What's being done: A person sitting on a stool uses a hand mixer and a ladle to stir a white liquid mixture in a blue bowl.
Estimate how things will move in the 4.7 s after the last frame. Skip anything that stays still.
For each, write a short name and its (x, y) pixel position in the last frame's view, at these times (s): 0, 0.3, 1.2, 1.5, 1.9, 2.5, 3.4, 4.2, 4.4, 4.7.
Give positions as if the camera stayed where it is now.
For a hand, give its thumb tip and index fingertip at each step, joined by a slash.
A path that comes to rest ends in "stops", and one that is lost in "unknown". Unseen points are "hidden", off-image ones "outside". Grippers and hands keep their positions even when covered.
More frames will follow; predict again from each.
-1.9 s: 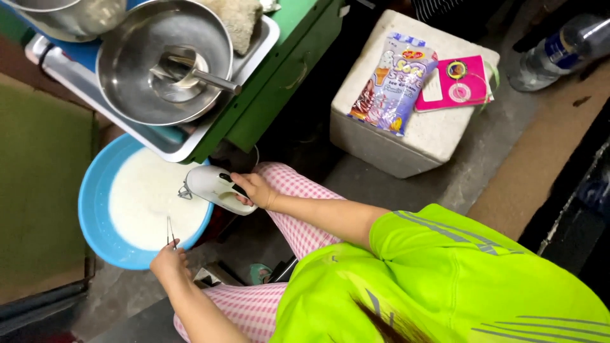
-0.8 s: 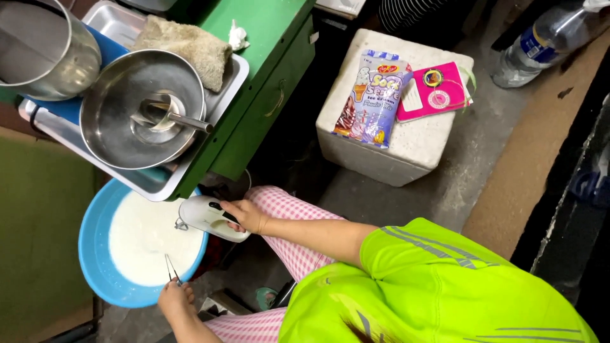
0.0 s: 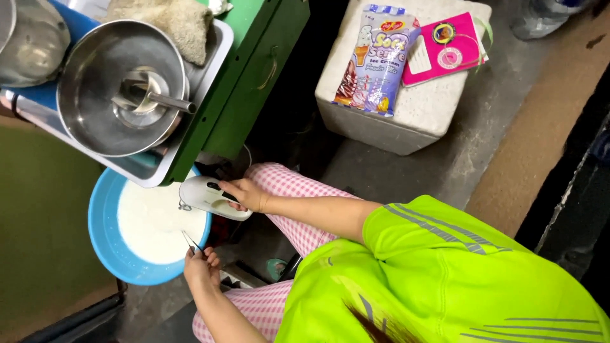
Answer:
metal ladle: (189, 239) (189, 237) (191, 237) (191, 238) (190, 236) (163, 216) (145, 219) (147, 227) (124, 231) (110, 234)
left hand: (199, 254)/(194, 246) (198, 250)/(197, 250) (197, 248)/(197, 250) (197, 246)/(198, 250) (194, 246)/(196, 248) (175, 241)/(178, 233) (168, 240)/(173, 228) (166, 239)/(172, 227) (152, 249)/(158, 235) (145, 256)/(149, 240)
right hand: (220, 183)/(219, 196) (223, 182)/(216, 188) (223, 182)/(220, 192) (223, 180)/(227, 197) (224, 181)/(218, 185) (233, 172)/(233, 193) (230, 167)/(232, 189) (222, 168)/(226, 189) stops

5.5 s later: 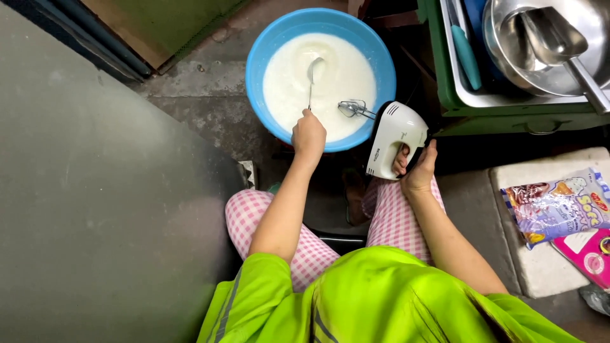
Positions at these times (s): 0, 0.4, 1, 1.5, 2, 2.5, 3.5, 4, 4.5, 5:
metal ladle: (311, 85) (312, 77) (317, 84) (325, 87) (298, 47) (301, 53) (353, 91) (325, 76) (320, 78) (313, 82)
left hand: (311, 124)/(305, 116) (311, 122)/(304, 111) (315, 126)/(309, 115) (319, 127)/(314, 117) (297, 111)/(290, 92) (308, 100)/(299, 85) (329, 113)/(336, 112) (311, 107)/(318, 105) (307, 107)/(316, 106) (304, 111)/(310, 112)

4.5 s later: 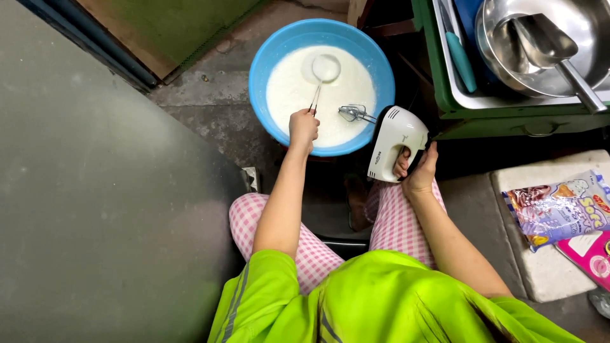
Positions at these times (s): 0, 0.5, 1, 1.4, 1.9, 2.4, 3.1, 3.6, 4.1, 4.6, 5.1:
metal ladle: (320, 85) (314, 90) (318, 81) (308, 93) (314, 64) (304, 79) (290, 73) (290, 75) (307, 89) (298, 98) (280, 97)
left hand: (308, 114)/(316, 112) (305, 117)/(311, 118) (304, 112)/(312, 114) (302, 119)/(306, 120) (298, 102)/(303, 99) (305, 117)/(303, 104) (294, 115)/(289, 103) (295, 114)/(290, 104) (300, 119)/(302, 114) (286, 127)/(286, 123) (285, 137)/(280, 128)

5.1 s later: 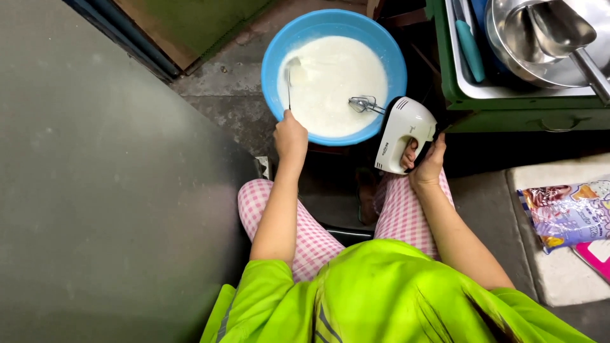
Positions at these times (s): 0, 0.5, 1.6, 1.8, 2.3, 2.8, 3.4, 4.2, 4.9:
white electric hand mixer: (404, 131) (405, 130) (406, 137) (407, 139) (405, 139) (404, 139) (404, 140) (395, 137) (387, 115)
metal ladle: (289, 86) (306, 105) (312, 114) (329, 113) (335, 114) (336, 71) (296, 108) (326, 120) (332, 112)
left hand: (292, 124)/(288, 116) (303, 140)/(301, 133) (313, 148)/(307, 139) (315, 140)/(311, 135) (324, 138)/(324, 136) (318, 119)/(320, 108) (307, 134)/(302, 131) (309, 151)/(310, 146) (317, 149)/(319, 141)
right hand: (446, 134)/(413, 144) (448, 134)/(414, 144) (416, 141)/(411, 151) (417, 140)/(413, 151) (416, 142)/(415, 151) (415, 142)/(413, 152) (416, 143)/(414, 153) (411, 140)/(409, 153) (398, 114)/(402, 129)

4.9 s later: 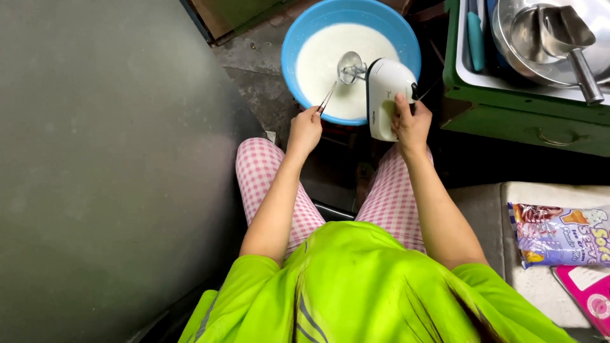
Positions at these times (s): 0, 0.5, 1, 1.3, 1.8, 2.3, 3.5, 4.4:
metal ladle: (338, 81) (332, 73) (335, 71) (333, 69) (337, 67) (341, 71) (334, 67) (333, 85)
right hand: (399, 92)/(401, 109) (385, 93)/(390, 102) (383, 98)/(390, 101) (387, 93)/(392, 102) (400, 90)/(402, 99) (385, 95)/(393, 96) (393, 93)/(396, 101) (401, 93)/(403, 105)

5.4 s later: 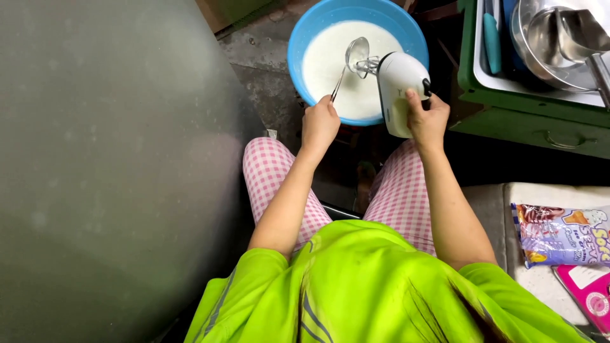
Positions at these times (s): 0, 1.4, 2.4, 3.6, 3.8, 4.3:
metal ladle: (346, 67) (348, 71) (337, 91) (346, 72) (340, 73) (347, 74)
left hand: (329, 104)/(331, 100) (325, 107)/(327, 101) (322, 110)/(323, 111) (327, 105)/(330, 100) (317, 108)/(321, 103) (328, 111)/(329, 106)
right hand: (408, 90)/(410, 101) (407, 91)/(408, 101) (404, 80)/(406, 96) (404, 77)/(405, 92) (417, 72)/(418, 92) (405, 83)/(409, 94)

